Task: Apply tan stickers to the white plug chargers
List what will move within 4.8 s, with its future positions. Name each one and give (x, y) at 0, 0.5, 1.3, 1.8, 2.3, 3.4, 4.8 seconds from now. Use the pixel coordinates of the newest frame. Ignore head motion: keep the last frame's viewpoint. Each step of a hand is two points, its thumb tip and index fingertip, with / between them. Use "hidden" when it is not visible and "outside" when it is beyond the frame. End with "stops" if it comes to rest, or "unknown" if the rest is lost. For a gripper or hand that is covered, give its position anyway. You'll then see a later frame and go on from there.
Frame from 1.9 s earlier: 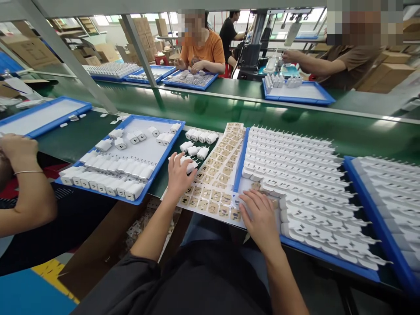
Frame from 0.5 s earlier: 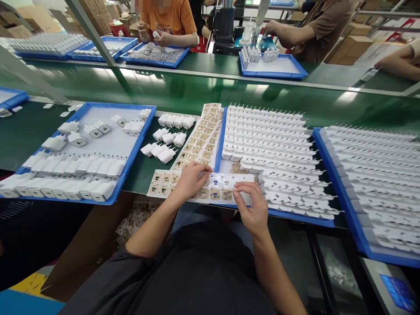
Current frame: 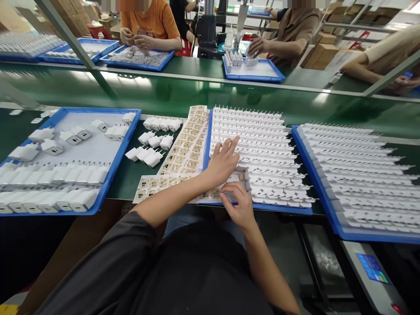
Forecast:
white plug charger: (224, 171) (216, 182) (212, 191) (213, 192) (212, 193) (211, 189) (153, 165)
left hand: (233, 164)/(237, 162) (212, 183)/(209, 171) (214, 198)/(212, 184) (216, 200)/(214, 185) (214, 199)/(214, 186) (214, 197)/(212, 192) (151, 173)/(146, 164)
right hand: (223, 193)/(220, 194) (226, 196)/(226, 195) (228, 193)/(228, 193) (224, 189)/(226, 189) (219, 190)/(222, 189) (216, 190)/(217, 188) (220, 177)/(218, 172)

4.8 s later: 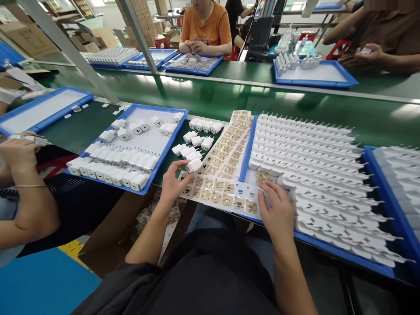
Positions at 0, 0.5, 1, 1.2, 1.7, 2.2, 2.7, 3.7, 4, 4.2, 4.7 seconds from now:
white plug charger: (194, 164) (202, 161) stops
white plug charger: (290, 183) (290, 183) (290, 183) (290, 183) (290, 183) (290, 183) (277, 190) (248, 205) (249, 207) (251, 205) (251, 209)
tan sticker: (252, 207) (252, 207) (252, 207) (252, 207) (251, 212) (249, 217) (252, 224) (241, 234) (242, 234) (246, 229) (253, 211)
left hand: (192, 172)/(188, 162) (196, 167)/(193, 160) (204, 164)/(201, 155) (223, 177)/(223, 169) (233, 215)/(240, 202) (234, 209)/(241, 199) (282, 192)/(293, 178) (243, 209)/(242, 191) (248, 217)/(243, 198) (247, 216)/(249, 197) (250, 218)/(251, 201)
right hand: (261, 193)/(258, 186) (258, 194)/(255, 189) (258, 195)/(255, 190) (260, 197)/(254, 192) (242, 216)/(240, 207) (254, 215)/(252, 215) (261, 224)/(258, 225) (252, 230)/(250, 231) (254, 228)/(251, 229) (255, 225)/(253, 225) (265, 208)/(265, 208)

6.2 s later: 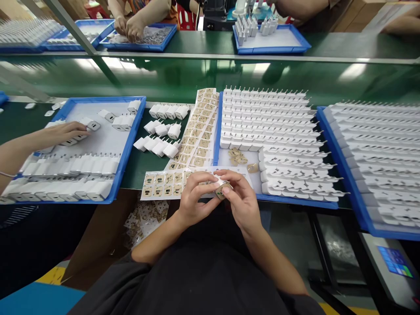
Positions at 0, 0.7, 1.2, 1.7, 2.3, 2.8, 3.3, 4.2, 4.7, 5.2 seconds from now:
sheet of tan stickers: (187, 184) (187, 184) (187, 184) (187, 184) (187, 184) (187, 184) (198, 188) (203, 187) stops
white plug charger: (221, 186) (221, 187) (211, 176) (143, 163) (136, 164) stops
tan sticker: (222, 192) (221, 190) (240, 163) hidden hidden hidden hidden hidden hidden hidden
tan sticker: hidden hidden hidden (199, 190) (199, 190) (199, 190) hidden hidden hidden (222, 196)
left hand: (221, 192)/(219, 186) (224, 195)/(219, 186) (212, 183)/(205, 170) (147, 170)/(137, 163) (143, 170)/(134, 161) (211, 194)/(214, 180) (207, 190)/(215, 180) (211, 188)/(217, 179) unknown
right hand: (224, 187)/(223, 179) (228, 184)/(224, 177) (244, 167)/(242, 161) (230, 170)/(225, 166) (225, 175)/(222, 166) (231, 183)/(227, 176) (217, 193)/(214, 194) (216, 195)/(219, 193) (225, 192)/(218, 188) (230, 194)/(225, 193)

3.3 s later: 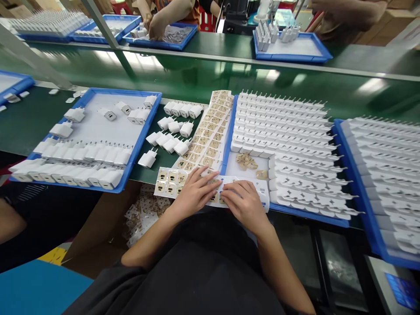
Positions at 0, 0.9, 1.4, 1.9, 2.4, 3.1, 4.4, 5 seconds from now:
white plug charger: (236, 147) (236, 147) (236, 147) (236, 147) (236, 147) (236, 147) (231, 188) (229, 191)
tan sticker: hidden hidden hidden (237, 201) (240, 199) (243, 197) (244, 215) (247, 198)
right hand: (224, 196)/(222, 197) (223, 198)/(226, 196) (232, 196)/(226, 191) (238, 198)/(233, 197) (233, 192)/(226, 187) (244, 193)/(241, 194) (238, 201)/(239, 203) (244, 192)/(244, 192)

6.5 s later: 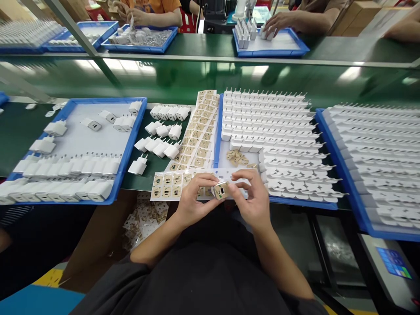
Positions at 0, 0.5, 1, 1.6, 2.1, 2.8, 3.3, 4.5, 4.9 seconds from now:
white plug charger: (220, 189) (221, 187) (222, 189) (221, 189) (216, 185) (218, 188) (216, 185) (143, 168) (143, 168)
left hand: (222, 198)/(217, 186) (223, 195)/(217, 190) (224, 194)/(220, 193) (224, 196)/(217, 191) (218, 192)/(212, 186) (218, 194)/(217, 193) (219, 191)/(210, 183) (169, 178)/(166, 171) (210, 181)/(212, 176)
right hand: (227, 186)/(229, 177) (223, 189)/(220, 180) (226, 189)/(223, 183) (226, 189)/(222, 178) (226, 182)/(224, 176) (222, 184)/(220, 184) (228, 195)/(225, 196) (230, 177)/(224, 173) (227, 185)/(222, 178)

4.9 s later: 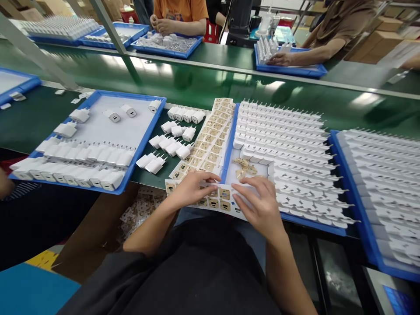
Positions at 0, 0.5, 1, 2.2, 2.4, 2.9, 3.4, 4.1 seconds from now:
sheet of tan stickers: (211, 197) (215, 202) (213, 184) (208, 186) stops
white plug charger: (247, 153) (247, 153) (247, 153) (231, 187) (230, 190) (230, 193) stops
tan sticker: (225, 206) (228, 199) (231, 194) (242, 212) (237, 217) (246, 199) (241, 196) (238, 198)
left hand: (219, 187)/(221, 182) (216, 191)/(217, 180) (212, 172)/(213, 169) (229, 194)/(227, 178) (231, 201)/(230, 181) (232, 202)/(230, 185) (235, 203)/(231, 187) (233, 203)/(232, 189)
right hand: (237, 193)/(232, 186) (220, 195)/(215, 191) (239, 194)/(236, 194) (240, 205)/(241, 205) (238, 208)/(238, 209) (247, 196)/(249, 192) (243, 193)/(243, 191) (238, 191)/(241, 190)

